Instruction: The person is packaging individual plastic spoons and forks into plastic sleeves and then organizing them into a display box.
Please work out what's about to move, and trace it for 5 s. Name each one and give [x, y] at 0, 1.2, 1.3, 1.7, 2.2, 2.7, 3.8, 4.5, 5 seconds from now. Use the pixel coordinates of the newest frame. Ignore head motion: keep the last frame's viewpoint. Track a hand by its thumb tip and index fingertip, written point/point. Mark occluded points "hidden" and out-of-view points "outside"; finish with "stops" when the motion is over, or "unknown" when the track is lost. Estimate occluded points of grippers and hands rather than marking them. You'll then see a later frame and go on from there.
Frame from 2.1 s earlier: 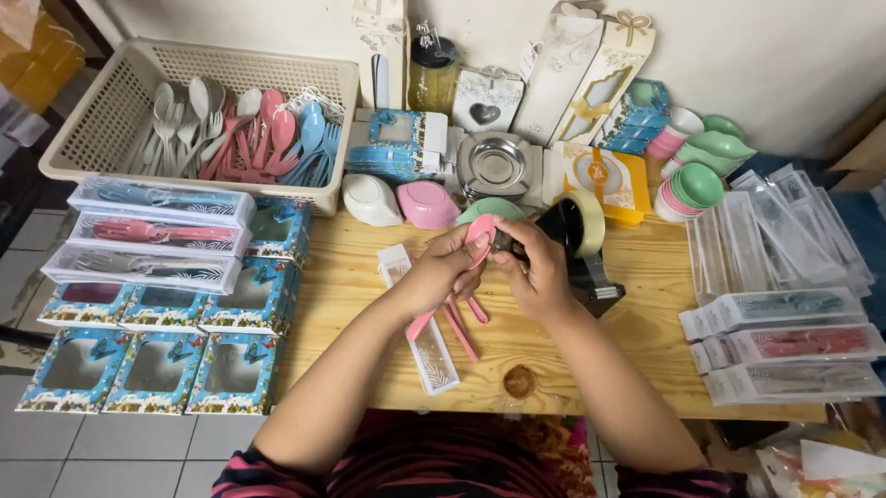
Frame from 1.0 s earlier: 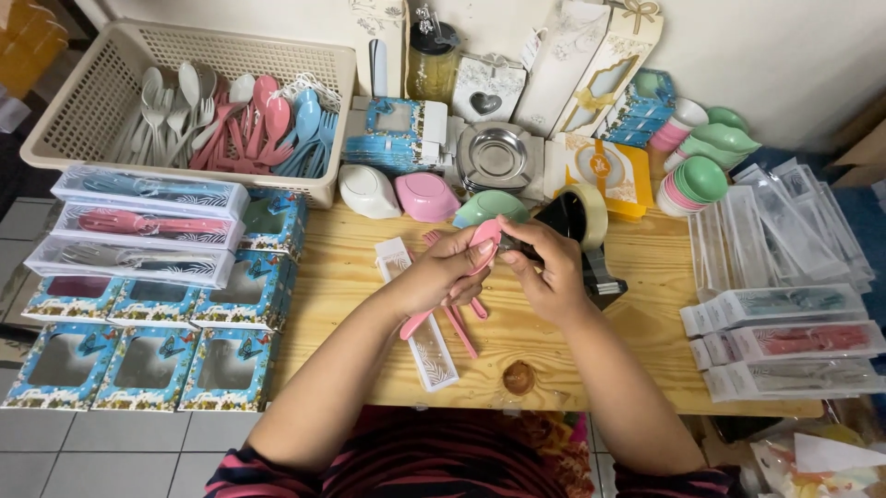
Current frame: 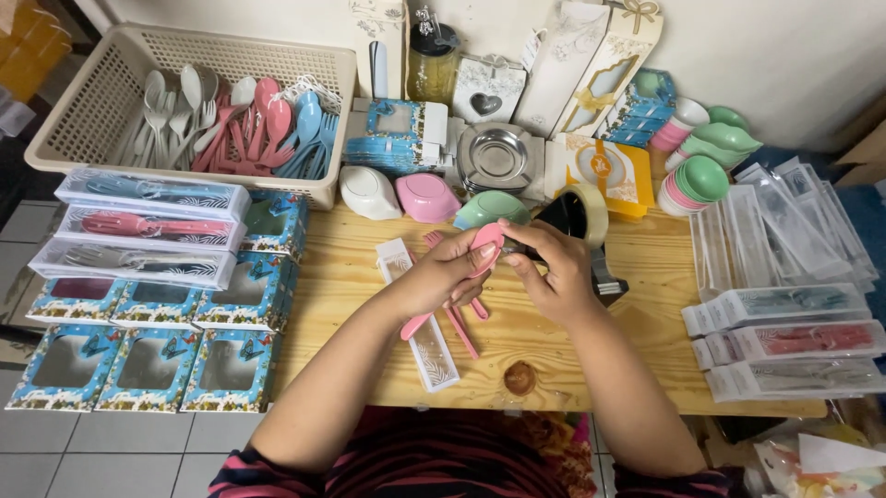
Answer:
pink plastic spoon: [458, 274] [462, 281] [464, 280] [464, 283] [464, 283] [464, 283] [467, 291] [470, 300] [468, 300]
small black metal snips: [519, 248] [528, 247] [529, 246] [531, 249] [531, 249] [530, 251] [529, 263] [523, 279] [525, 285]
left hand: [492, 251]/[504, 256] [496, 259]/[500, 270] [496, 258]/[500, 272] [497, 264]/[503, 274] [497, 265]/[506, 273] [499, 264]/[508, 272] [504, 270]/[517, 277] [501, 291]/[510, 305] [497, 297]/[509, 305]
right hand: [510, 249]/[498, 222] [519, 243]/[505, 225] [518, 244]/[504, 225] [520, 246]/[505, 230] [522, 246]/[511, 232] [518, 251]/[508, 228] [520, 271]/[498, 230] [522, 280]/[488, 258] [525, 290]/[484, 261]

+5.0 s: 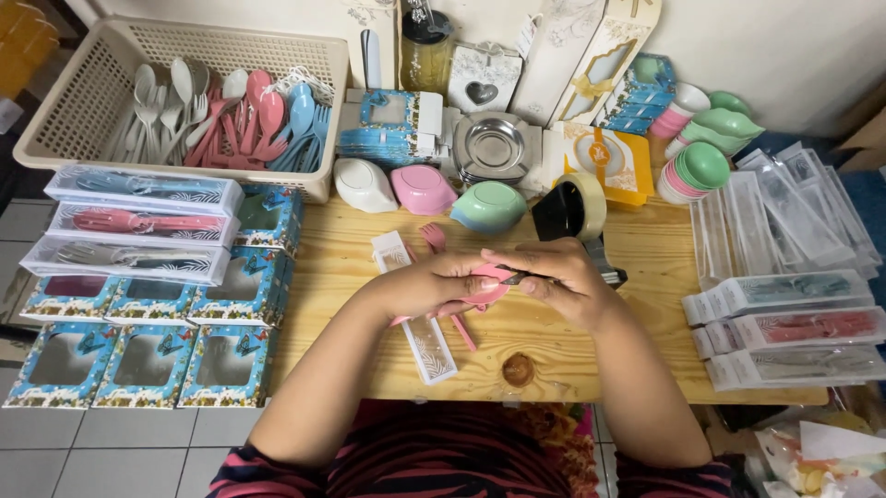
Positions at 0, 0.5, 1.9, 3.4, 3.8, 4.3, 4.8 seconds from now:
pink plastic spoon: [464, 292] [463, 292] [462, 281] [468, 265] [469, 266] [473, 232] [477, 233]
small black metal snips: [519, 275] [518, 276] [513, 248] [525, 242] [542, 207] [505, 231] [503, 238]
left hand: [493, 288]/[505, 296] [496, 285]/[503, 299] [494, 262]/[499, 276] [486, 241]/[496, 254] [482, 242]/[495, 250] [466, 241]/[488, 211] [469, 247]/[487, 210]
right hand: [519, 280]/[478, 251] [517, 281]/[479, 252] [523, 252]/[495, 223] [501, 232]/[507, 241] [552, 212]/[528, 209] [501, 235]/[505, 191] [495, 243]/[500, 205]

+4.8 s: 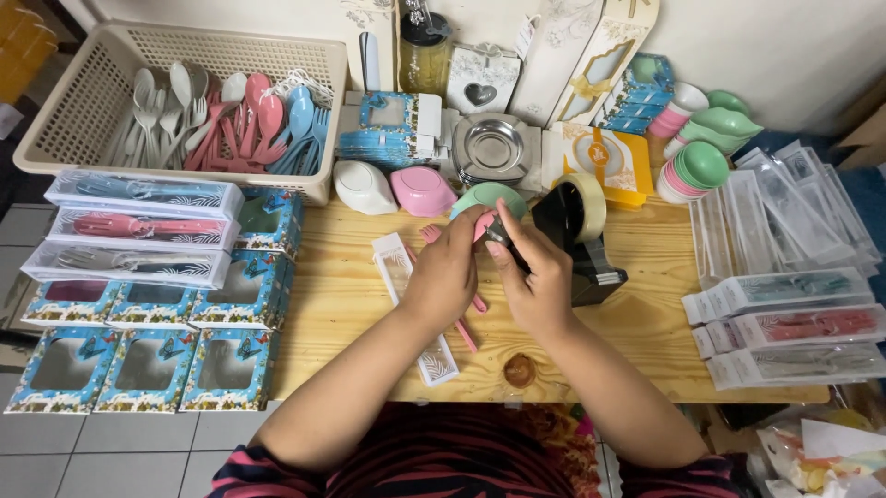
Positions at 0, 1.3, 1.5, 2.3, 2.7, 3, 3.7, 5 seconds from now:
pink plastic spoon: [478, 232] [483, 239] [484, 240] [483, 242] [485, 245] [486, 245] [475, 274] [459, 292]
small black metal snips: [504, 238] [511, 235] [513, 235] [511, 239] [513, 240] [516, 242] [541, 227] [553, 249]
left hand: [469, 247]/[487, 210] [479, 248]/[499, 213] [482, 251]/[498, 220] [479, 250]/[501, 213] [479, 257]/[500, 221] [477, 256]/[498, 220] [497, 256]/[517, 236] [497, 267]/[524, 262]
right hand: [496, 243]/[500, 205] [511, 237]/[504, 200] [513, 236]/[505, 200] [509, 245]/[507, 205] [510, 242]/[506, 200] [514, 242]/[504, 203] [539, 226]/[519, 183] [504, 244]/[508, 236]

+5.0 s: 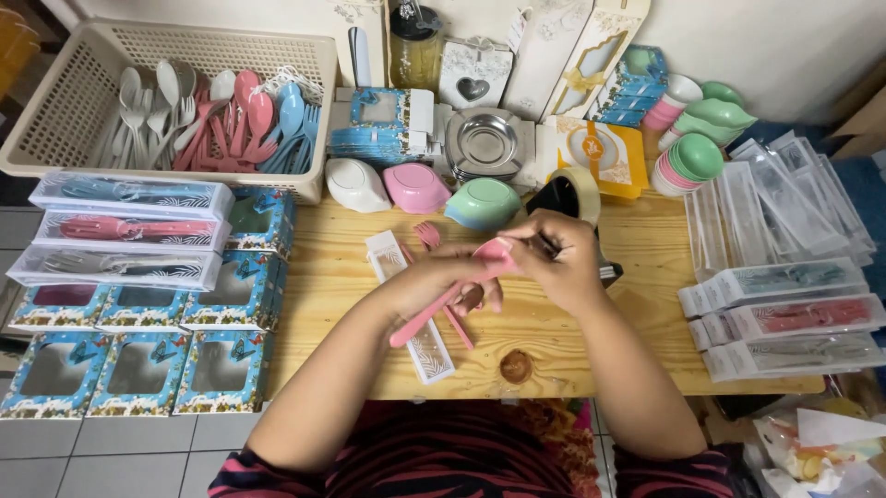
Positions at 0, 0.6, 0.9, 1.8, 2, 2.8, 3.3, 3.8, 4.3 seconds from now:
pink plastic spoon: [454, 290] [515, 266] [507, 346] [565, 426] [577, 443] [474, 243] [482, 253] [479, 255] [480, 262]
small black metal snips: [547, 245] [572, 232] [517, 247] [555, 223] [555, 223] [535, 229] [534, 252] [512, 250] [508, 254]
left hand: [491, 265]/[518, 259] [503, 262]/[516, 228] [498, 256]/[514, 240] [546, 445]/[569, 431] [583, 465]/[611, 453] [495, 258]/[481, 212] [497, 270]/[495, 249] [477, 253]/[489, 241] [482, 257]/[492, 252]
right hand: [498, 241]/[502, 233] [529, 218]/[534, 213] [508, 231]/[497, 215] [542, 204]/[536, 202] [541, 205]/[530, 202] [539, 238]/[518, 197] [500, 243]/[500, 240] [513, 256]/[488, 207] [518, 262]/[488, 225]

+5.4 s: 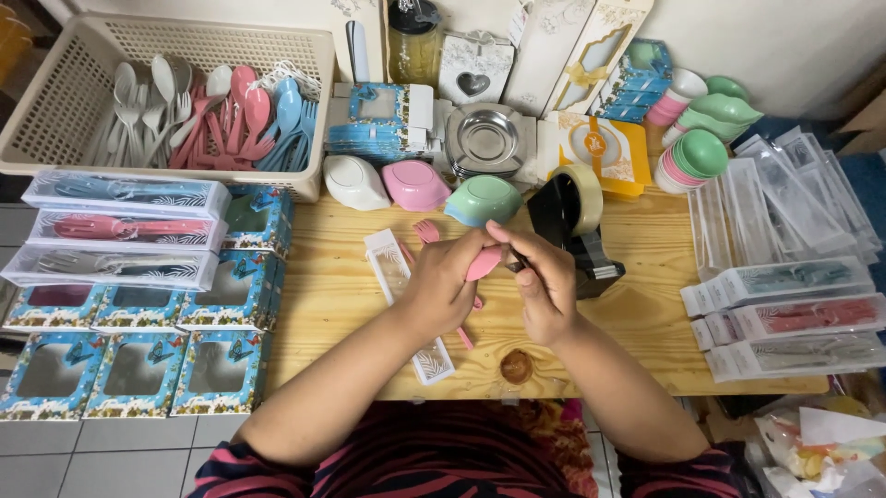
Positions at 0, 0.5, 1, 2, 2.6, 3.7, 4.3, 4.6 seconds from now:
pink plastic spoon: [480, 264] [486, 271] [482, 263] [470, 299] [466, 305] stops
small black metal snips: [518, 260] [546, 276] [554, 260] [552, 252] [534, 270] [531, 271] stops
left hand: [489, 256]/[501, 255] [494, 268]/[497, 253] [493, 264]/[504, 270] [511, 251]/[509, 298] [515, 288]/[511, 306] [515, 291]/[507, 311] [511, 294]/[502, 314] [513, 296]/[505, 320]
right hand: [530, 268]/[490, 230] [507, 264]/[509, 254] [510, 250]/[512, 235] [520, 231]/[511, 243] [537, 283]/[500, 250] [524, 284]/[493, 254] [528, 284]/[496, 256] [532, 277]/[501, 261]

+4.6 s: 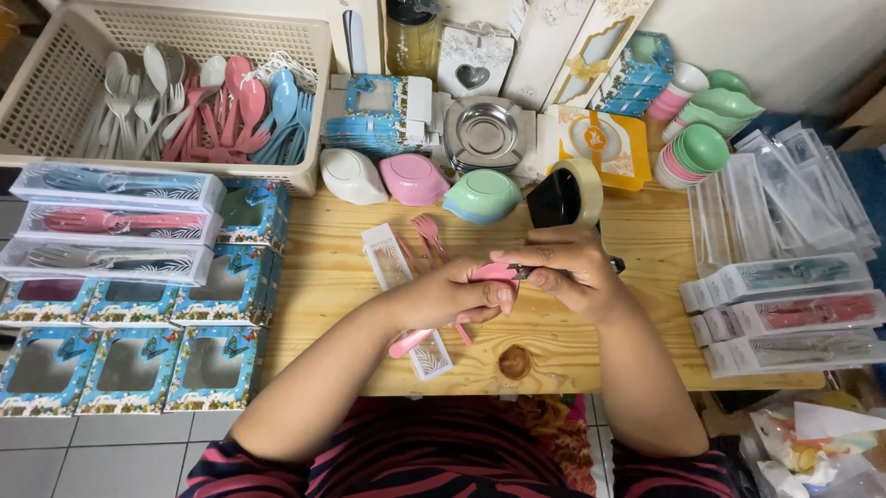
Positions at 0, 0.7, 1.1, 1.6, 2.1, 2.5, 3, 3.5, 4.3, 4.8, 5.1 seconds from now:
pink plastic spoon: [462, 302] [460, 299] [473, 215] [417, 213] [427, 196] [433, 196] [429, 195] [428, 193] [423, 228] [419, 246] [416, 214]
small black metal snips: [527, 271] [546, 253] [566, 228] [525, 251] [495, 251] [488, 259] [484, 260] [483, 248] [565, 263] [537, 262] [527, 267]
left hand: [513, 292]/[506, 316] [512, 280]/[518, 287] [461, 235]/[505, 226] [457, 202]/[463, 218] [460, 207]/[463, 211] [447, 204]/[460, 219] [446, 203]/[458, 218] [447, 205]/[457, 218] [456, 214]/[454, 234] [464, 225]/[457, 243] [448, 209]/[451, 214]
right hand: [533, 273]/[501, 257] [504, 282]/[501, 252] [548, 208]/[544, 221] [501, 233]/[506, 255] [489, 264]/[474, 215] [478, 270]/[462, 230] [485, 270]/[464, 225] [494, 257]/[474, 224] [530, 230]/[529, 232] [499, 246]/[504, 237] [493, 249]/[499, 249]

